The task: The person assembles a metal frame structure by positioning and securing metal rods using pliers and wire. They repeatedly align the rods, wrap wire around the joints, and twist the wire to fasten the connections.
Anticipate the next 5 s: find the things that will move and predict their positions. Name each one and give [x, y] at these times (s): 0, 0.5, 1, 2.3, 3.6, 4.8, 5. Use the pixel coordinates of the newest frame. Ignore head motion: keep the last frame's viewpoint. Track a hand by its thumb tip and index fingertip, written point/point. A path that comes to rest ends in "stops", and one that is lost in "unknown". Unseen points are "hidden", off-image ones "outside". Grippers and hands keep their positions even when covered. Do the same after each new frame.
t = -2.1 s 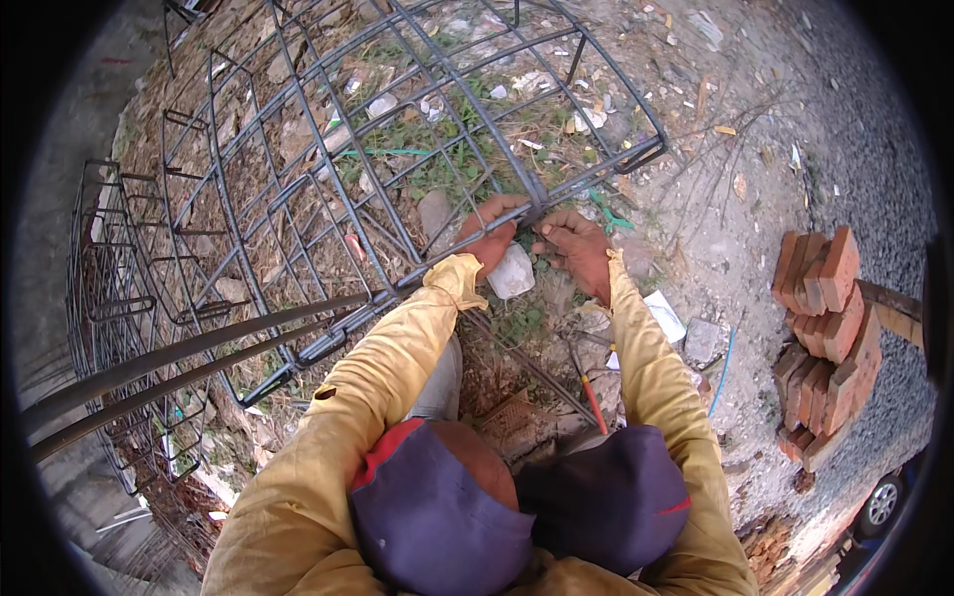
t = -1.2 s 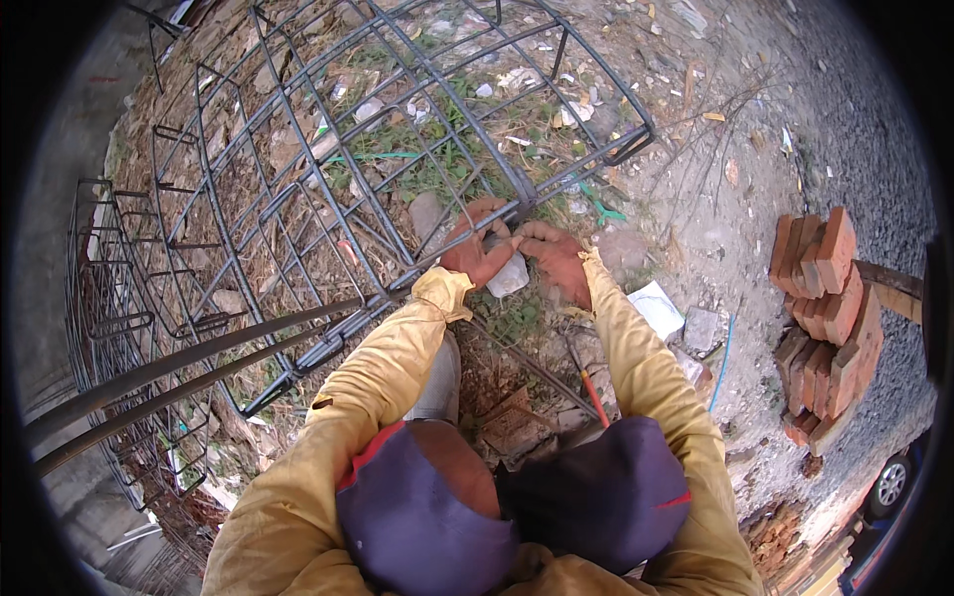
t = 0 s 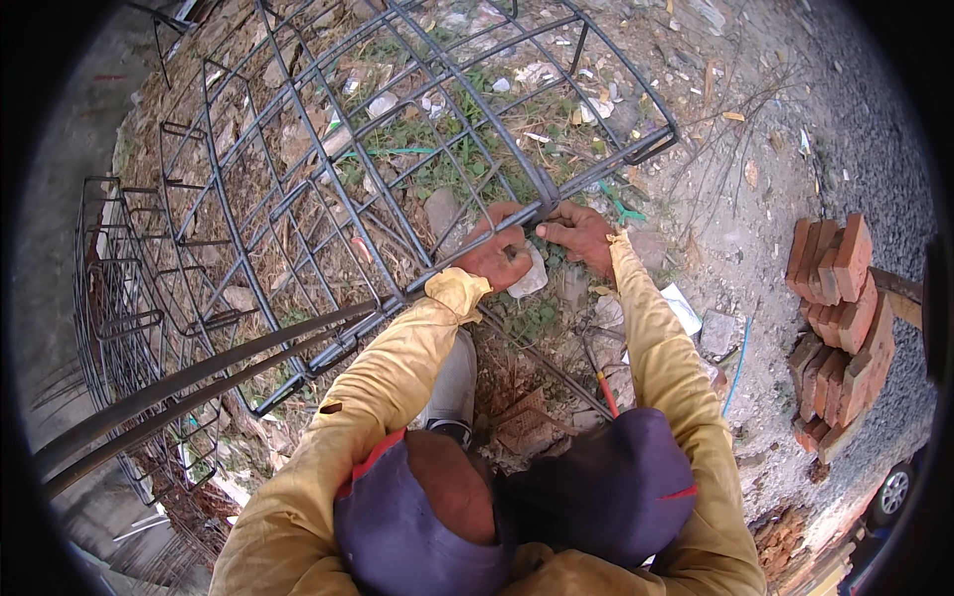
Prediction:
pliers with orange handles: [601, 377] [601, 377] [601, 377] [601, 377] [601, 377] [617, 402] [719, 417]
left hand: [521, 253]/[518, 249] [514, 237]/[506, 224] [508, 217]/[509, 220] [517, 248]/[511, 210] [504, 243]/[518, 205] [524, 203]/[523, 195] [540, 199]/[538, 189]
right hand: [542, 230]/[546, 223] [531, 237]/[543, 234] [530, 229]/[540, 216] [545, 257]/[544, 256] [590, 264]/[585, 251] [695, 411]/[678, 390] [781, 436]/[750, 394]

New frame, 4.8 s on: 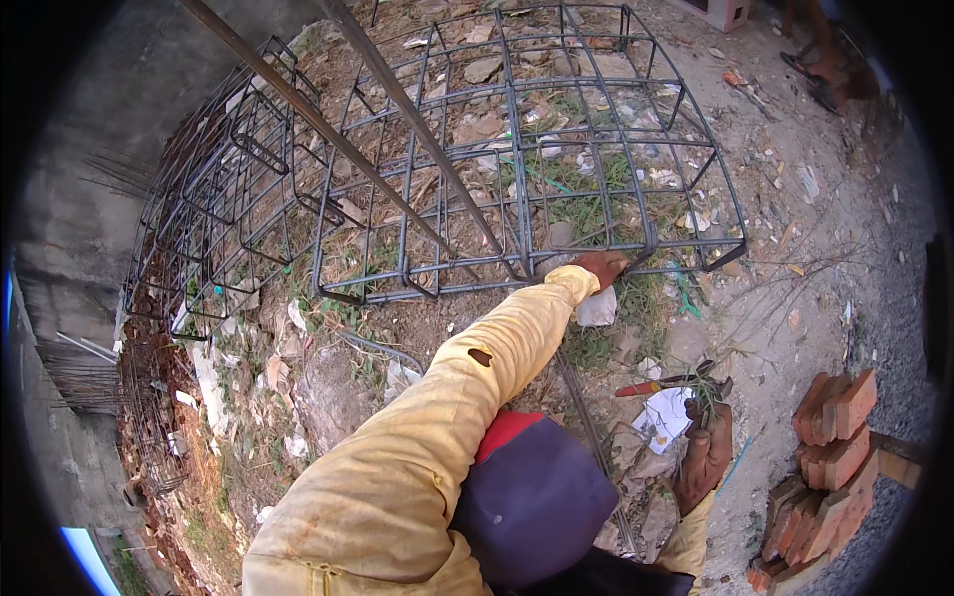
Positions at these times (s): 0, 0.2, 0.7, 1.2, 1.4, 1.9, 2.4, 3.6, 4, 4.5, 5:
pliers with orange handles: [663, 387] [740, 410] [787, 344] [658, 334] [651, 335] [641, 334] [651, 338] [642, 340] [636, 342] [640, 339] [646, 337]
right hand: [712, 434]/[697, 429] [781, 457]/[760, 426] [771, 362]/[775, 351] [642, 354]/[659, 332] [632, 355]/[645, 336] [627, 349]/[640, 339] [639, 344]/[655, 346] [652, 340]/[635, 354] [627, 361]/[640, 358] [649, 343]/[630, 356] [633, 366]/[654, 365]

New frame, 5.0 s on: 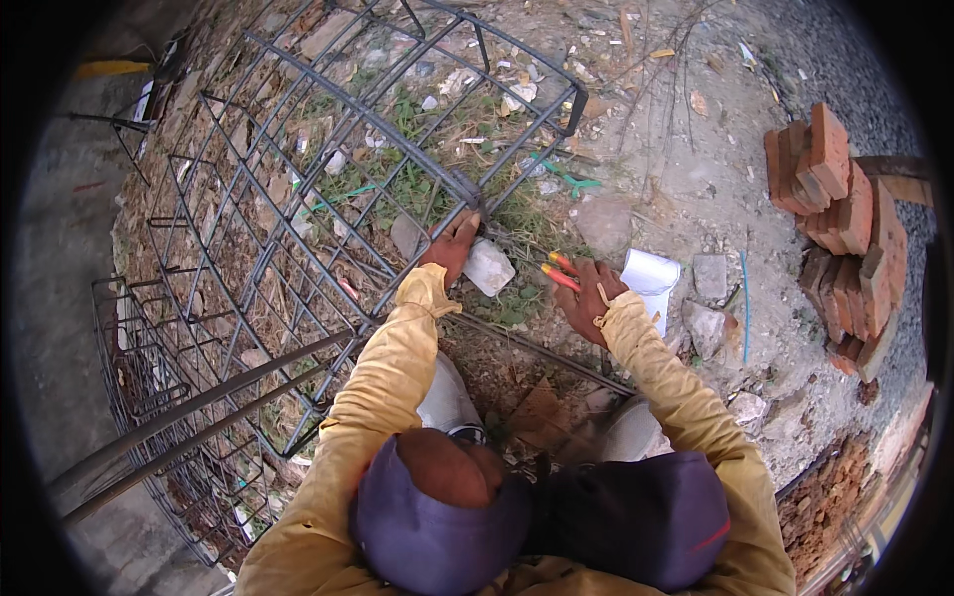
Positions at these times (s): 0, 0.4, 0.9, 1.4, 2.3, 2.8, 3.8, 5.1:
pliers with orange handles: [547, 264] [541, 274] [545, 276] [544, 268] [550, 263] [554, 255] [534, 272] [524, 282]
white stone chunk: [487, 268] [487, 268] [487, 268] [487, 268] [487, 268] [498, 282] [744, 375] [744, 375]
left hand: [474, 219]/[479, 217] [473, 223]/[472, 220] [474, 223]/[478, 218] [474, 220]/[476, 220] [508, 299]/[476, 246] [516, 303]/[473, 261] [525, 283]/[518, 273] [492, 257]/[487, 256]
right hand: [559, 299]/[580, 275] [554, 269]/[563, 305] [548, 303]/[556, 293] [570, 268]/[557, 303] [566, 294]/[584, 263] [562, 266]/[582, 267] [550, 268]/[548, 299] [554, 285]/[527, 308]

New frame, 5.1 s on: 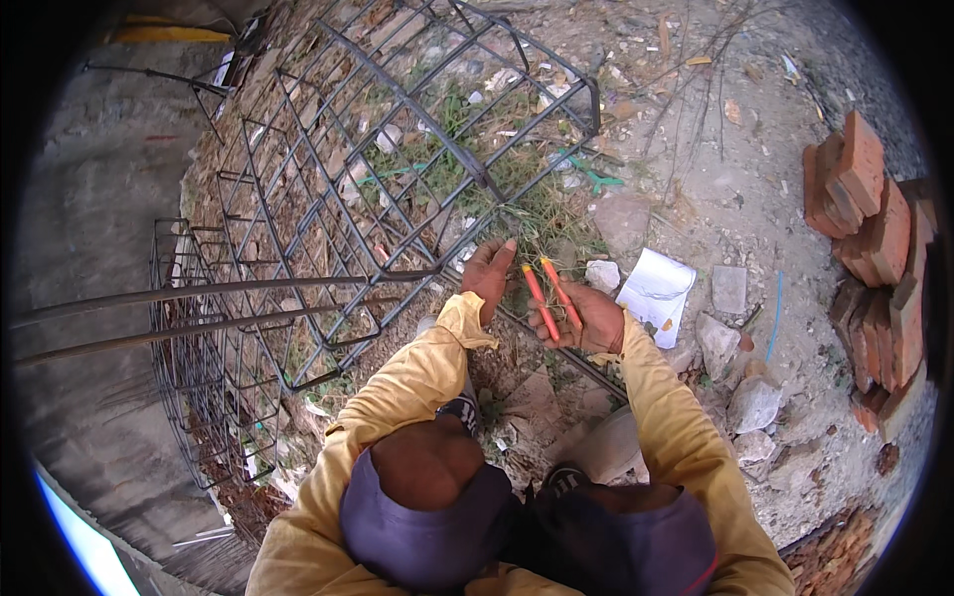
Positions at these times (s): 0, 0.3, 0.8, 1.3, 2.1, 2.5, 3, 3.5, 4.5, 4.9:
pliers with orange handles: [537, 267] [544, 257] [549, 258] [484, 377] [471, 397] [462, 410] [461, 408] [449, 403] [562, 311] [592, 301]
thin tie wire: [504, 207] [512, 206] [487, 179] stops
thin tie wire: hidden hidden hidden hidden hidden hidden hidden [511, 349] [474, 369] [429, 378]
left hand: [511, 238]/[510, 240] [512, 237]/[515, 248] [483, 312]/[490, 311] [478, 337]/[490, 346] [470, 378]/[481, 376] [470, 387]/[483, 382] [463, 380]/[475, 385] [450, 370]/[461, 371] [406, 377]/[407, 380] [348, 408]/[346, 409]
right hand: [564, 273]/[538, 293] [565, 275]/[541, 292] [564, 277]/[549, 297] [509, 427]/[518, 415] [490, 385]/[498, 366] [463, 377]/[472, 370] [483, 371]/[496, 373] [546, 300]/[545, 301] [614, 276]/[600, 286] [657, 276]/[636, 280]

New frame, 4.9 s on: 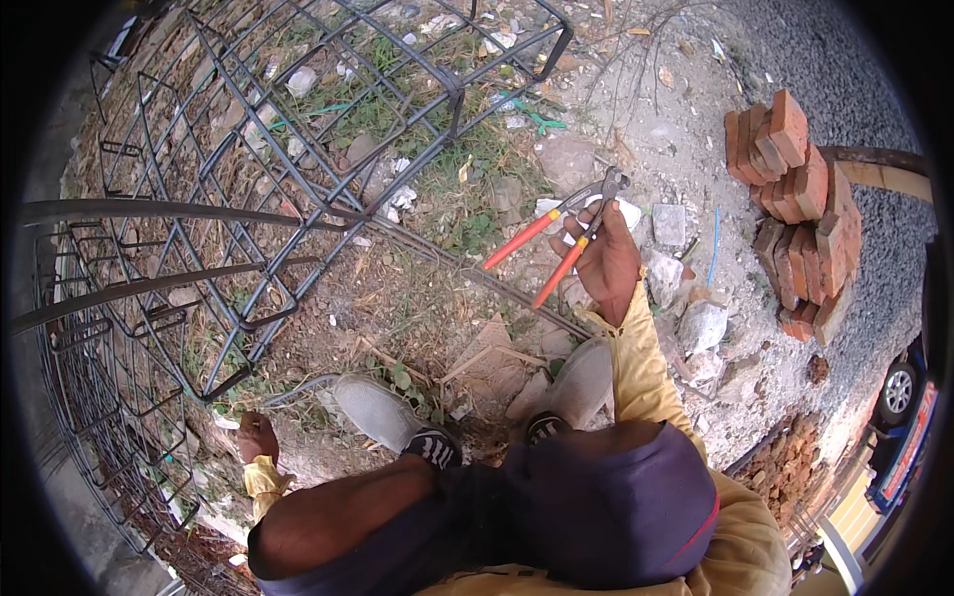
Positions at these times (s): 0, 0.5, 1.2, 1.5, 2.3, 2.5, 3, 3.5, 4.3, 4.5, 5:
pliers with orange handles: [568, 228] [526, 294] [512, 298] stops
thin tie wire: [362, 354] [307, 376] [422, 339] [439, 318] [392, 249] [401, 241] [391, 243] [384, 242] [390, 239] [390, 242] [379, 231]
left hand: [263, 417]/[261, 419] [316, 374]/[300, 354] [407, 339]/[400, 332] [427, 338]/[424, 327] [352, 236]/[342, 220] [363, 227]/[359, 219] [354, 246]/[349, 234] [364, 239]/[358, 213] [363, 242]/[359, 214] [369, 239]/[364, 213] [370, 241]/[369, 212]
right hand: [615, 206]/[594, 211] [527, 243]/[525, 265] [443, 338]/[447, 338] [472, 278]/[458, 274] [445, 264]/[442, 258] [449, 256]/[448, 251] [420, 242]/[420, 238] [409, 259]/[408, 252] [415, 252]/[415, 246] [410, 257]/[407, 253] [395, 234]/[394, 230]

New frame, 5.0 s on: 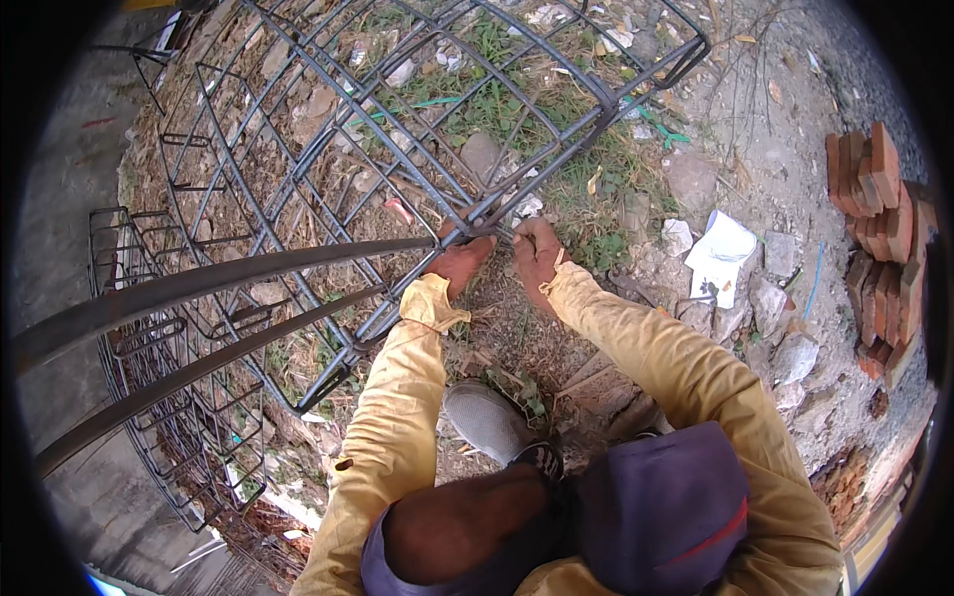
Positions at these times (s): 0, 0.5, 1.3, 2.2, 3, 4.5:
left hand: [491, 245]/[489, 213] [488, 240]/[483, 227] [489, 235]/[476, 201] [507, 227]/[490, 218] [507, 248]/[504, 250] [475, 238]/[470, 226]
right hand: [519, 241]/[518, 236] [518, 246]/[503, 228] [516, 231]/[502, 222] [515, 233]/[504, 231] [519, 229]/[514, 225] [520, 227]/[512, 223]

